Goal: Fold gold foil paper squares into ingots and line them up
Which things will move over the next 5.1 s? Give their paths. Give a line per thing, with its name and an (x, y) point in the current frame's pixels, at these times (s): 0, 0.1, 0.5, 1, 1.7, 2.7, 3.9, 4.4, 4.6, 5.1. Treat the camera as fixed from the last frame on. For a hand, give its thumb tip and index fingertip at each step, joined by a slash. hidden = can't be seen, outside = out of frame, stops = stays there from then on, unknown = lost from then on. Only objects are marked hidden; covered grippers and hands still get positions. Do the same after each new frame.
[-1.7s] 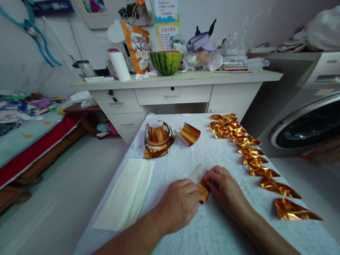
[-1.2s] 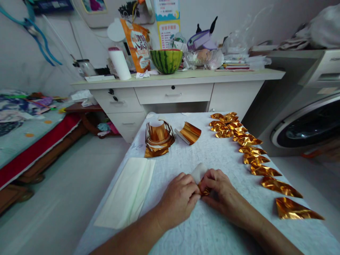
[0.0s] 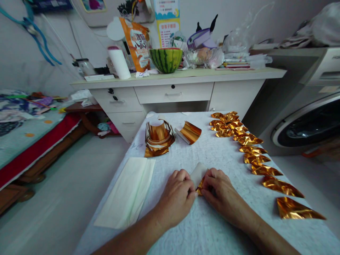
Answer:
gold foil paper with white backing: (198, 181) (198, 181) (198, 181) (198, 181) (198, 181) (199, 181) (201, 180) (200, 180) (201, 179) (204, 170)
left hand: (195, 193)/(195, 196) (194, 192)/(195, 196) (193, 191)/(194, 195) (191, 191)/(194, 190) (194, 196)/(194, 193) (194, 192)/(195, 193) (193, 193)/(195, 186) (198, 194)/(194, 177) (197, 194)/(193, 173) (195, 181)/(180, 154)
right hand: (204, 189)/(204, 193) (204, 189)/(204, 193) (202, 187)/(205, 193) (202, 187)/(203, 190) (201, 188)/(202, 191) (201, 189)/(202, 191) (216, 175)/(212, 173) (209, 176)/(208, 171) (209, 175)/(209, 176) (213, 170)/(213, 167)

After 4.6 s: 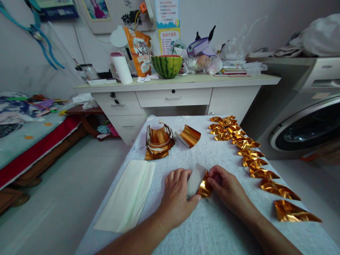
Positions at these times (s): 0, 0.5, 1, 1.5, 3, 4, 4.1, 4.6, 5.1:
gold foil paper with white backing: (200, 182) (204, 173) (200, 174) (196, 173) (193, 178) (194, 187) stops
left hand: (197, 197)/(193, 176) (195, 184)/(181, 157) (192, 174)/(192, 176) (186, 172)/(181, 167) (190, 181)/(192, 168) (187, 188)/(202, 176) (188, 188)/(203, 176) (188, 192)/(198, 177) (188, 199)/(199, 180)
right hand: (208, 178)/(209, 179) (213, 173)/(212, 170) (202, 185)/(199, 178) (200, 185)/(200, 193) (208, 191)/(195, 184) (200, 199)/(195, 204) (197, 200)/(194, 204) (197, 202)/(194, 207) (198, 196)/(198, 200)

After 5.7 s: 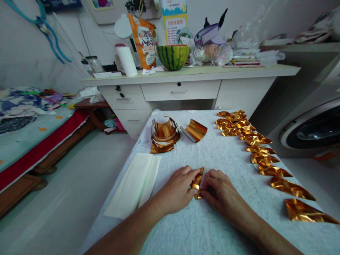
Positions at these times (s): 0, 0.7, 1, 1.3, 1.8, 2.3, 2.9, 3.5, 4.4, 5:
gold foil paper with white backing: (199, 183) (199, 182) (200, 181) (200, 182) (200, 182) (200, 181) (201, 182) (203, 185) (210, 189) (206, 188)
left hand: (194, 190)/(204, 172) (193, 190)/(195, 193) (198, 195)/(197, 194) (197, 196)/(197, 193) (194, 188)/(197, 193) (198, 194)/(197, 193) (198, 196)/(198, 193) (194, 200)/(198, 195) (197, 186)/(203, 184) (195, 182)/(200, 183)
right hand: (203, 191)/(203, 193) (202, 190)/(202, 190) (204, 190)/(203, 190) (205, 189)/(203, 190) (203, 189)/(203, 190) (203, 188)/(204, 189) (211, 188)/(208, 181) (209, 177)/(199, 171) (219, 173)/(214, 167) (214, 180)/(212, 181)

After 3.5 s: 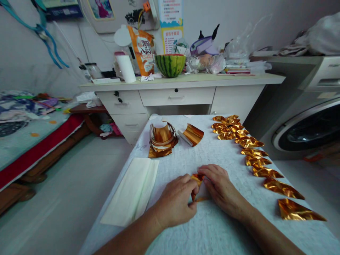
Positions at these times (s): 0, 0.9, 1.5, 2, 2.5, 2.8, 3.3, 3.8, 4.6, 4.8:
gold foil paper with white backing: (200, 188) (208, 192) (203, 191) (202, 190) (205, 188) (203, 184) (199, 182) stops
left hand: (192, 203)/(196, 198) (195, 190)/(200, 187) (193, 185)/(198, 186) (190, 187)/(196, 186) (191, 185)/(197, 184) (190, 178)/(195, 178) (190, 174)/(195, 176) (194, 181)/(200, 184) (194, 201)/(202, 192) (196, 201)/(203, 192)
right hand: (206, 180)/(196, 174) (216, 176)/(211, 170) (211, 183)/(210, 184) (209, 186)/(209, 187) (211, 179)/(211, 184) (209, 177)/(210, 181) (210, 182)/(205, 183) (213, 195)/(204, 195) (211, 211)/(199, 192) (211, 207)/(199, 191)

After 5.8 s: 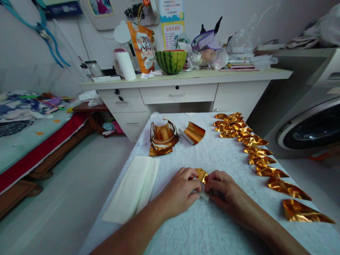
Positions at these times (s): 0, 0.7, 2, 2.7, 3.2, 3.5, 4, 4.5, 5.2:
left hand: (198, 197)/(201, 195) (202, 198)/(201, 197) (198, 191)/(199, 193) (199, 190)/(200, 191) (196, 190)/(201, 190) (196, 191)/(201, 191) (193, 191)/(201, 192) (181, 175)/(186, 175) (191, 183)/(195, 187)
right hand: (214, 195)/(206, 195) (210, 193)/(208, 198) (208, 189)/(206, 189) (206, 190)/(204, 188) (204, 189)/(203, 188) (209, 190)/(199, 178) (216, 195)/(207, 188) (209, 190)/(206, 193) (217, 189)/(213, 191)

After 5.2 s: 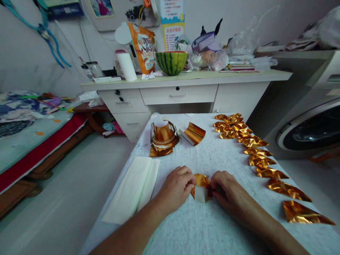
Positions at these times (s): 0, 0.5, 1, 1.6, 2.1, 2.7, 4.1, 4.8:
left hand: (191, 183)/(195, 188) (187, 194)/(196, 193) (187, 199)/(196, 192) (188, 195)/(196, 190) (193, 188)/(195, 191) (195, 188)/(195, 192) (192, 184)/(188, 187) (192, 184)/(190, 187)
right hand: (217, 190)/(214, 192) (217, 198)/(207, 198) (213, 200)/(205, 196) (211, 193)/(210, 199) (211, 189)/(207, 193) (213, 188)/(211, 196) (211, 182)/(214, 190) (209, 184)/(204, 189)

